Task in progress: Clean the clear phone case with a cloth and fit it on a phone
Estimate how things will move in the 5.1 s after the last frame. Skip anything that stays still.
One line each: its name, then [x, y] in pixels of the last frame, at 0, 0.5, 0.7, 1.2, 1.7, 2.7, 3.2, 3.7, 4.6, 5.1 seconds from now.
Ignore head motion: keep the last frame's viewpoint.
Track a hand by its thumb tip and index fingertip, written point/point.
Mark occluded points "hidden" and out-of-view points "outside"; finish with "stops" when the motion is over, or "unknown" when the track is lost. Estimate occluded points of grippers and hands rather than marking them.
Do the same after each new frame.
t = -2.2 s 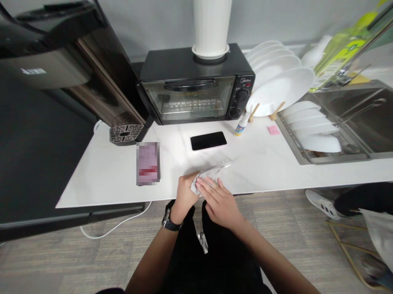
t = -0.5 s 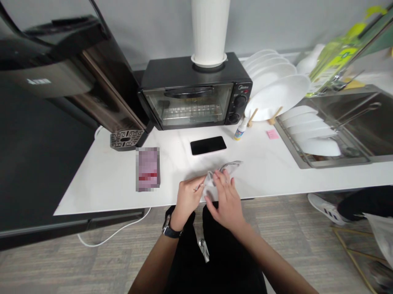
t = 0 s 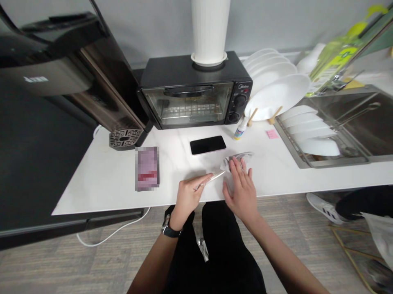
clear phone case: [213, 178] [205, 181] [210, 179] [212, 178] [210, 179] [207, 181] [211, 178] [206, 180] [203, 181] [210, 179]
light gray cleaning cloth: [235, 163] [221, 169] [230, 165] [234, 161] [211, 175] [224, 167] [233, 159] [222, 165] [218, 168] [232, 161]
left hand: [206, 183]/[214, 176] [206, 184]/[213, 183] [206, 184]/[214, 178] [206, 184]/[214, 177] [204, 185]/[209, 189] [205, 184]/[212, 181] [206, 183]/[214, 176] [205, 184]/[211, 183] [204, 184]/[210, 185] [206, 184]/[214, 177]
right hand: [226, 186]/[230, 165] [224, 192]/[219, 173] [223, 190]/[224, 169] [230, 184]/[228, 165] [217, 199]/[206, 182] [223, 193]/[219, 172] [235, 183]/[232, 163] [227, 188]/[220, 170] [221, 194]/[214, 175] [233, 184]/[228, 165]

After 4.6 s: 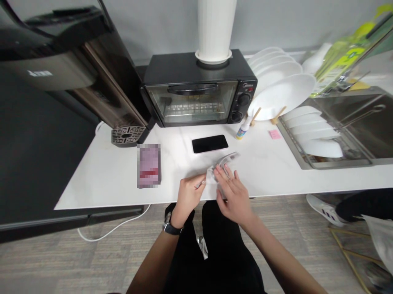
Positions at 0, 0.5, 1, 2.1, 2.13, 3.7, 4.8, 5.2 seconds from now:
clear phone case: [204, 180] [212, 177] [211, 178] [206, 181] [206, 181] [223, 170] [223, 167] [212, 177]
light gray cleaning cloth: [220, 167] [235, 160] [231, 162] [215, 177] [220, 173] [196, 182] [197, 179] [230, 170]
left hand: [206, 183]/[211, 183] [208, 182]/[216, 175] [207, 183]/[215, 179] [207, 183]/[213, 185] [208, 183]/[215, 182] [203, 185]/[208, 185] [202, 184]/[206, 186] [208, 182]/[214, 181]
right hand: [223, 193]/[216, 173] [235, 183]/[231, 164] [233, 187]/[227, 168] [222, 199]/[213, 183] [226, 197]/[217, 181] [201, 189]/[197, 173] [197, 202]/[198, 175] [228, 173]/[223, 162]

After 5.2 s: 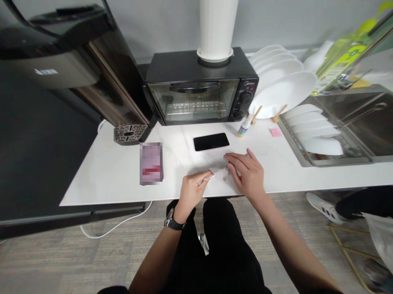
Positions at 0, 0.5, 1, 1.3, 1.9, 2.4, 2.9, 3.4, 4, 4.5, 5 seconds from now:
clear phone case: [213, 174] [213, 175] [208, 177] [205, 178] [206, 179] [207, 180] [211, 176] [211, 168] [225, 157] [215, 145] [213, 150]
light gray cleaning cloth: [231, 167] [228, 165] [216, 171] [213, 171] [209, 175] [214, 176] [219, 172] [226, 164] [235, 138] [220, 130] [218, 135]
left hand: [209, 179]/[215, 178] [208, 179]/[211, 183] [208, 179]/[207, 186] [207, 180]/[208, 185] [204, 182]/[207, 187] [209, 182]/[214, 184] [209, 182]/[217, 177] [213, 172]/[209, 161] [223, 164]/[226, 163] [206, 136]/[223, 136] [207, 142]/[224, 145]
right hand: [229, 170]/[225, 159] [227, 176]/[224, 163] [225, 178]/[218, 169] [226, 177]/[217, 172] [218, 177]/[212, 170] [219, 180]/[211, 167] [223, 176]/[214, 162] [235, 167]/[227, 156] [240, 142]/[232, 129] [229, 124]/[218, 116] [223, 131]/[219, 133]

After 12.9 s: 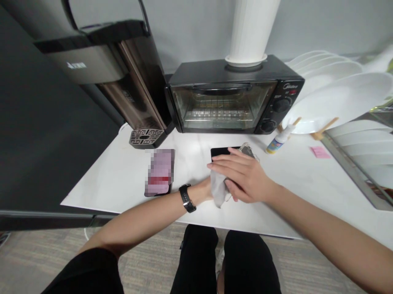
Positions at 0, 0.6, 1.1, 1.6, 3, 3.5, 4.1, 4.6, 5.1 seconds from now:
light gray cleaning cloth: [219, 185] [237, 160] [246, 142] [254, 142] [249, 148] [244, 146] [244, 146] [247, 145] [247, 145]
right hand: [234, 173]/[219, 160] [251, 156]/[244, 148] [262, 144]/[261, 128] [257, 140]/[253, 143] [255, 143]/[250, 149] [253, 142]/[247, 144] [255, 140]/[251, 146] [255, 142]/[249, 142] [254, 141]/[250, 146]

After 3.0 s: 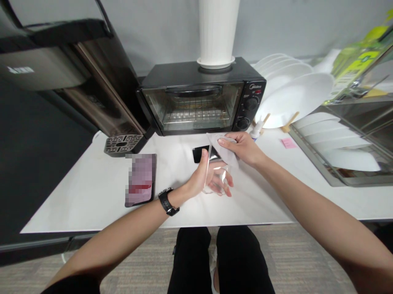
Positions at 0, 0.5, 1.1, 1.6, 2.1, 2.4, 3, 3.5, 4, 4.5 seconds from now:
clear phone case: [217, 167] [217, 166] [217, 166] [216, 163] [219, 166] [217, 166] [215, 163] [218, 160] [218, 154] [211, 166]
light gray cleaning cloth: [223, 147] [218, 146] [218, 146] [221, 145] [221, 145] [221, 142] [219, 146] [223, 142] [230, 137] [223, 146]
left hand: [205, 154]/[233, 173] [204, 155]/[230, 176] [202, 154]/[233, 163] [203, 154]/[231, 168] [204, 154]/[232, 168] [206, 154]/[224, 153] [204, 154]/[228, 161] [202, 152]/[231, 164] [213, 155]/[228, 155] [217, 159]/[224, 161]
right hand: [227, 142]/[224, 148] [225, 142]/[222, 144] [227, 140]/[225, 145] [226, 141]/[223, 142] [226, 141]/[224, 145] [228, 140]/[224, 139] [224, 142]/[216, 138] [225, 142]/[221, 143] [234, 137]/[228, 131] [231, 145]/[218, 143]

